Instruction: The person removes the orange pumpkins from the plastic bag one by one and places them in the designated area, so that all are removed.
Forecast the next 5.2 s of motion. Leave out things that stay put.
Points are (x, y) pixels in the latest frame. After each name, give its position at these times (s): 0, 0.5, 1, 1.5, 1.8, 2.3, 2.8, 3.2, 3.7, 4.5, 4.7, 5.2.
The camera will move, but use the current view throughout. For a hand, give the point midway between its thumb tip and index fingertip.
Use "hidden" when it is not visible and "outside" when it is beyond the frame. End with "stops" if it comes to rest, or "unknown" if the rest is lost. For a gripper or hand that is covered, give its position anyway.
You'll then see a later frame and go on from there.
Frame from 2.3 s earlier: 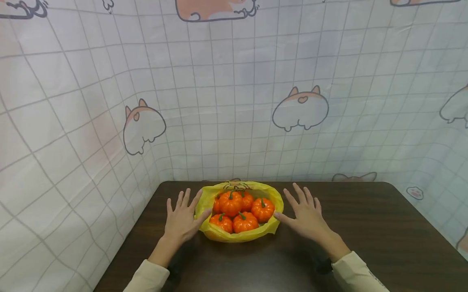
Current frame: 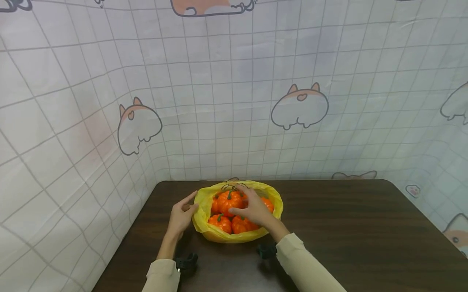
small orange pumpkin: (230, 203) (230, 203) (233, 200) (237, 198) (241, 199) (251, 197) (266, 189) (280, 184) (289, 185) (297, 194) stops
right hand: (231, 195) (230, 197) (233, 195) (238, 193) (242, 194) (252, 192) (266, 185) (280, 180) (289, 181) (295, 191) stops

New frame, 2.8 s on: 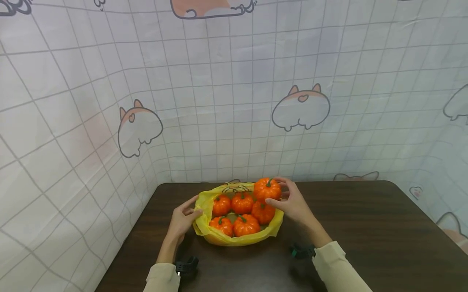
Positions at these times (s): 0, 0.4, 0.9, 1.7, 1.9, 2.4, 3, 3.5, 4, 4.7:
small orange pumpkin: (268, 191) (282, 186) (291, 187) (299, 196) stops
right hand: (268, 187) (282, 182) (291, 183) (297, 193) (298, 195) (298, 194) (296, 192) (295, 191) (296, 190) (301, 192)

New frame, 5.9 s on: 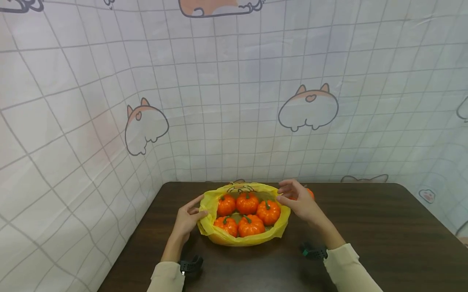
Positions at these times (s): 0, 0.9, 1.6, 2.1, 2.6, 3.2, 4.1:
small orange pumpkin: (268, 213) (268, 213) (268, 212) (268, 212) (270, 208) (273, 204) (287, 195)
right hand: (276, 189) (269, 202) (269, 206) (270, 206) (268, 203) (271, 200) (285, 191)

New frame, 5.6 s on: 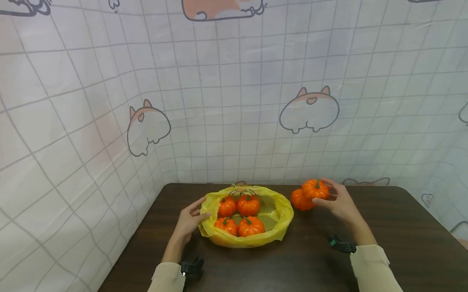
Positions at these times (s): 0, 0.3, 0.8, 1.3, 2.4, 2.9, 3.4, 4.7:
small orange pumpkin: (316, 191) (321, 192) (327, 195) (329, 199) stops
right hand: (312, 186) (317, 187) (325, 191) (327, 195) (326, 196) (326, 195) (326, 194) (328, 181)

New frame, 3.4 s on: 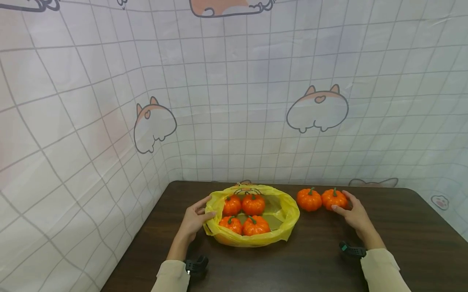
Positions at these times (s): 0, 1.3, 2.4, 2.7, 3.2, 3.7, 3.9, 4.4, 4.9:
right hand: (333, 195) (336, 182) (269, 200) (261, 208) (259, 216) (257, 220) (257, 220) (258, 219) (260, 214)

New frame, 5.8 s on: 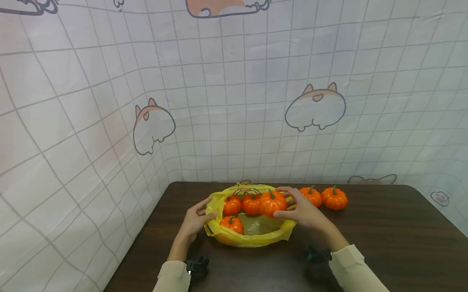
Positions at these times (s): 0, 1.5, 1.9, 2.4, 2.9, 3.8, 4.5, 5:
small orange pumpkin: (273, 204) (315, 184) (324, 181) (336, 181) (348, 185) (361, 192) (363, 201) (363, 201)
right hand: (273, 199) (313, 179) (322, 176) (333, 177) (344, 179) (359, 188) (362, 195) (362, 194)

